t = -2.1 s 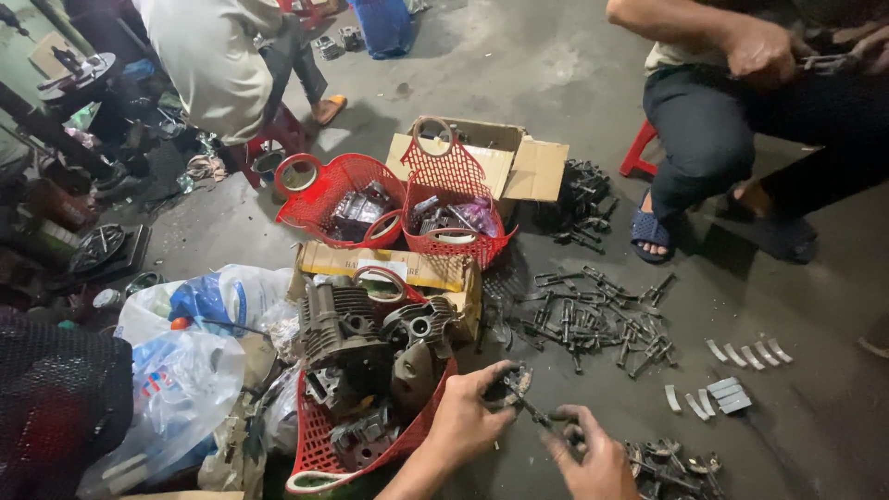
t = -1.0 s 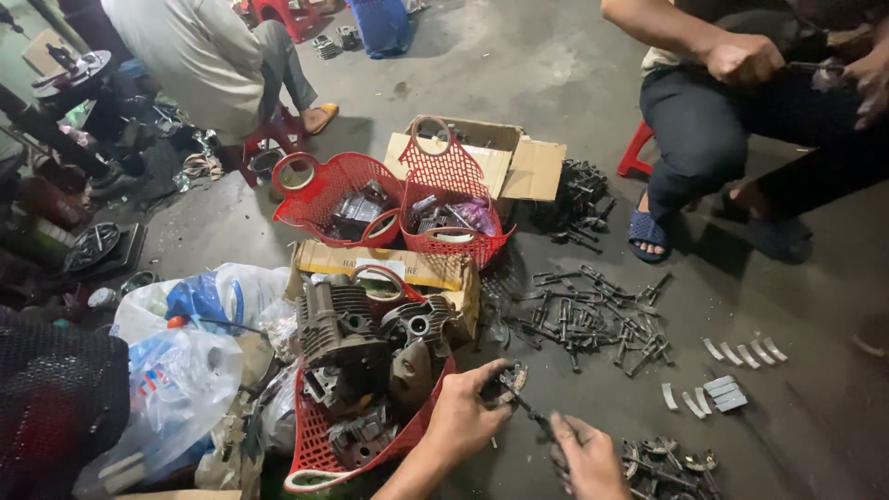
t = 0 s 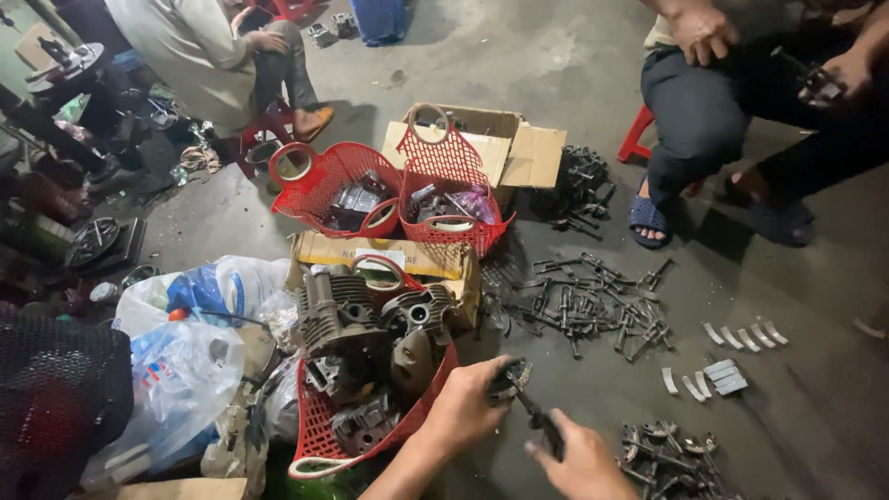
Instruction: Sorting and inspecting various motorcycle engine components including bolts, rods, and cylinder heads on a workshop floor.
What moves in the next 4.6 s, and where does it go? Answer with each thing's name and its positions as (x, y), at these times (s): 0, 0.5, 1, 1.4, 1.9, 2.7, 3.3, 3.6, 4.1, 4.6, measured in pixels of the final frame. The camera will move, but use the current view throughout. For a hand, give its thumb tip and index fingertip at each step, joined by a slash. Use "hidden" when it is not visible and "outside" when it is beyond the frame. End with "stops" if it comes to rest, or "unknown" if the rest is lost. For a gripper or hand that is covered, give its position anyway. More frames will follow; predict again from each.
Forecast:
curved metal clutch shoe: (513, 378) (525, 394) (529, 387) (527, 390) (528, 389) (514, 380) (510, 376) (495, 368) (477, 381) (481, 385)
metal loop clamp with bolt: (528, 403) (533, 415) (544, 401) (541, 403) (544, 404) (532, 390) (553, 400) (523, 370) (481, 396) (519, 396)
left hand: (505, 401)/(517, 359) (512, 417)/(525, 373) (511, 404)/(510, 373) (508, 402)/(504, 378) (514, 399)/(506, 379) (521, 420)/(505, 329) (513, 387)/(525, 345) (511, 383)/(517, 366) (487, 375)/(512, 368) (495, 400)/(497, 375)
right hand: (531, 445)/(551, 413) (526, 468)/(530, 462) (538, 446)/(542, 440) (544, 446)/(548, 442) (546, 443)/(551, 438) (558, 426)/(564, 397) (572, 374)/(553, 389) (596, 433)/(595, 421) (577, 383)/(589, 372) (547, 394)/(560, 382)

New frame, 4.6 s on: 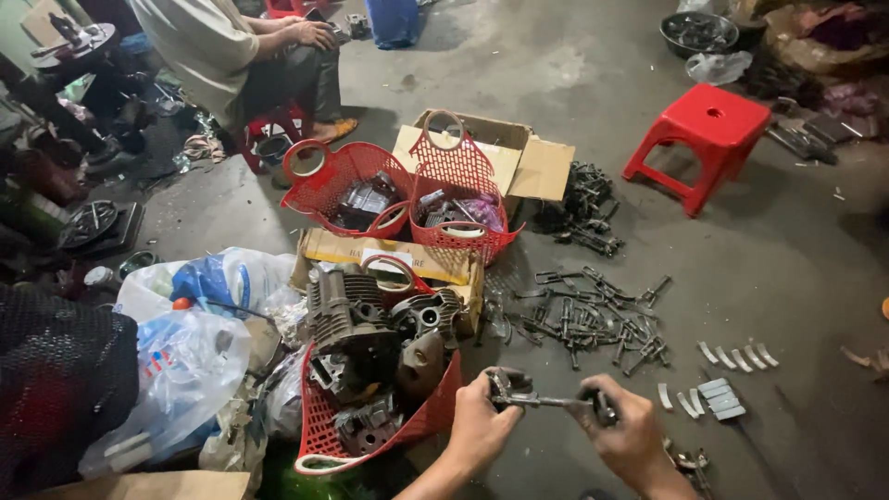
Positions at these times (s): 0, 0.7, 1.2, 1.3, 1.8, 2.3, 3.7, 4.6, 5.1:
curved metal clutch shoe: (503, 389) (528, 440) (520, 424) (518, 411) (522, 382) (536, 374) (515, 400) (532, 372) (528, 391)
metal loop clamp with bolt: (542, 401) (554, 437) (548, 427) (548, 419) (548, 395) (560, 391) (545, 414) (521, 382) (516, 396)
left hand: (517, 404)/(519, 380) (535, 455)/(546, 452) (532, 441)/(544, 431) (531, 429)/(539, 414) (535, 399)/(538, 376) (549, 390)/(550, 369) (521, 422)/(513, 389) (513, 392)/(505, 377) (512, 401)/(508, 393)
right hand: (571, 401)/(583, 389) (577, 438)/(588, 415) (570, 414)/(581, 412) (573, 403)/(582, 402) (589, 374)/(588, 393) (603, 376)/(593, 396) (562, 428)/(569, 422) (573, 392)/(577, 410) (533, 352)/(533, 342)

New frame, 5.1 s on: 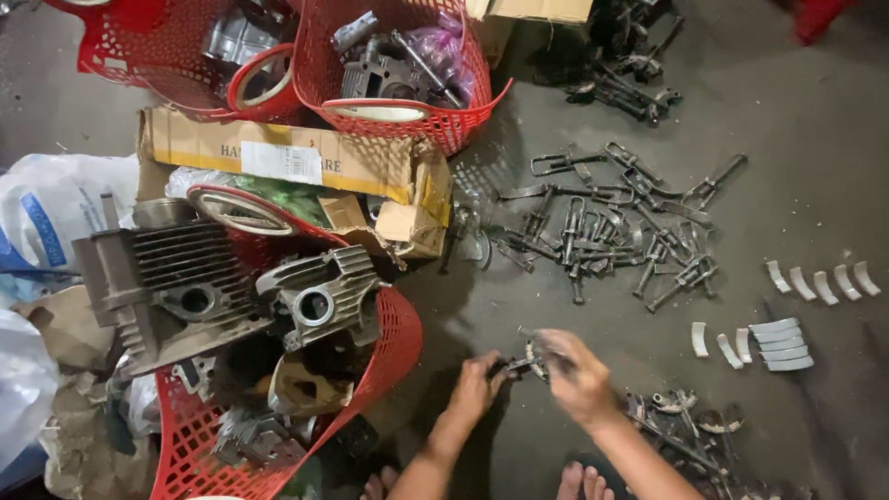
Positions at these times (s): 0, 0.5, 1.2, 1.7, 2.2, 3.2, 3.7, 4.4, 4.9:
curved metal clutch shoe: (532, 361) (537, 361) (541, 367) hidden hidden (500, 335) (537, 348) (537, 337) (551, 343)
metal loop clamp with bolt: (514, 368) (515, 373) (679, 386) (722, 372) (650, 334) (666, 323) stops
curved gray friction lining: (790, 364) (790, 364) (790, 364) (790, 364) (790, 364) (790, 364) (791, 379) (581, 362) (565, 354)
left hand: (508, 374)/(503, 362) (504, 377)/(495, 356) (523, 392)/(513, 368) unknown
right hand: (542, 353)/(543, 336) (552, 339)/(554, 323) (637, 379)/(643, 383) (669, 370)/(663, 374) (608, 360)/(610, 334) (806, 379)/(823, 364) (840, 420)/(827, 382) (602, 398)/(611, 377) (596, 389)/(595, 363)

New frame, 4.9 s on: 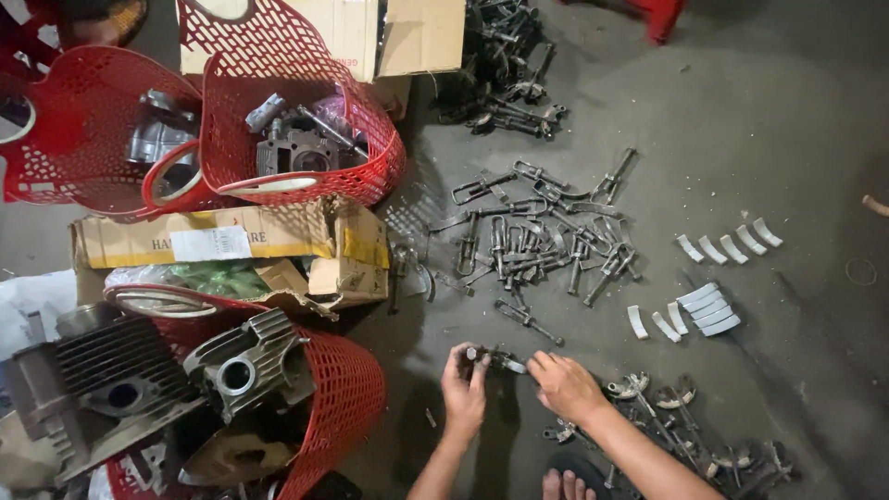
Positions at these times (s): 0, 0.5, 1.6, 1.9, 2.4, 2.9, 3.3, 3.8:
right hand: (543, 392)/(534, 367) (582, 347)/(602, 341) (534, 368)/(527, 383) (532, 370)/(530, 384) (526, 361)/(524, 372) (562, 309)/(570, 306) (582, 269)/(576, 261) (575, 275)/(573, 265)

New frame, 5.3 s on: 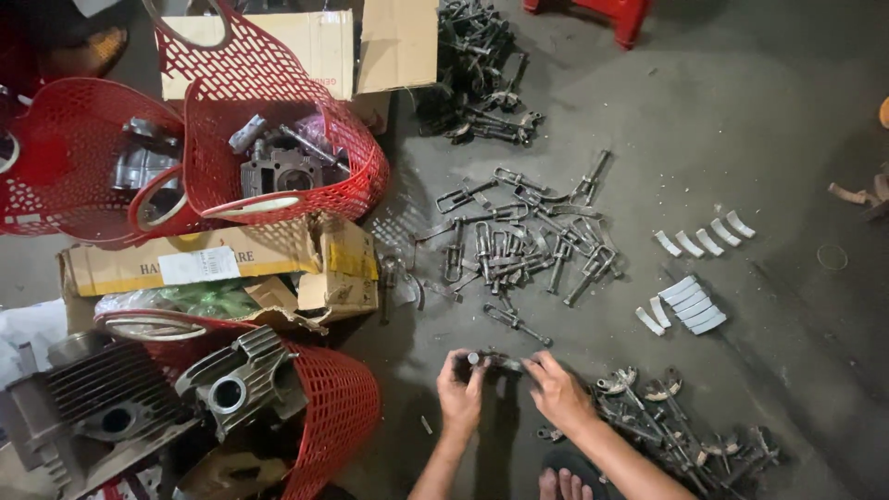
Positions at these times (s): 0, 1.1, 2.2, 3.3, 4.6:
curved metal clutch shoe: (489, 362) (494, 360) (487, 367) outside outside
curved gray friction lining: (508, 364) hidden hidden outside outside
metal loop clamp with bolt: hidden (516, 370) (505, 370) outside outside
left hand: (483, 361)/(477, 357) (486, 360)/(484, 346) (498, 369)/(459, 349) outside outside
right hand: (534, 388)/(525, 361) (522, 383)/(514, 358) (499, 374)/(496, 354) outside outside

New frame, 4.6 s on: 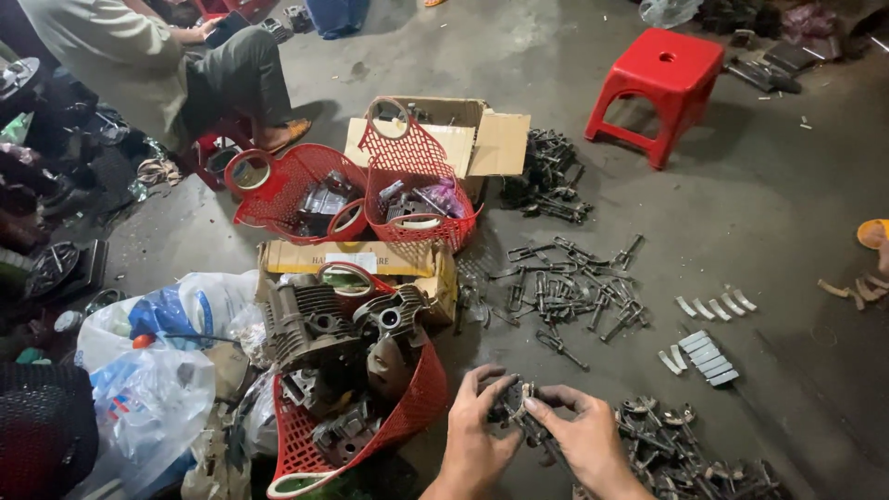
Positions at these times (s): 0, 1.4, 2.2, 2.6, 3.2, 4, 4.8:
curved metal clutch shoe: (517, 403) (493, 383) (490, 383) (487, 379) (490, 383) (486, 382) (513, 412)
curved gray friction lining: (526, 396) (500, 378) (497, 378) (494, 376) (498, 380) (494, 376) (523, 406)
metal loop clamp with bolt: (540, 432) (513, 404) (508, 403) (508, 399) (511, 405) (508, 396) (534, 433)
left hand: (515, 427)/(510, 376) (493, 407)/(491, 361) (490, 409)/(489, 360) (488, 407)/(485, 358) (491, 409)/(490, 359) (489, 406)/(486, 361) (511, 432)/(512, 387)
right hand: (532, 403)/(532, 400) (533, 426)/(545, 422) (533, 426)/(543, 413) (539, 420)/(541, 416) (547, 410)/(538, 426) (533, 406)/(529, 413) (528, 411)/(528, 403)

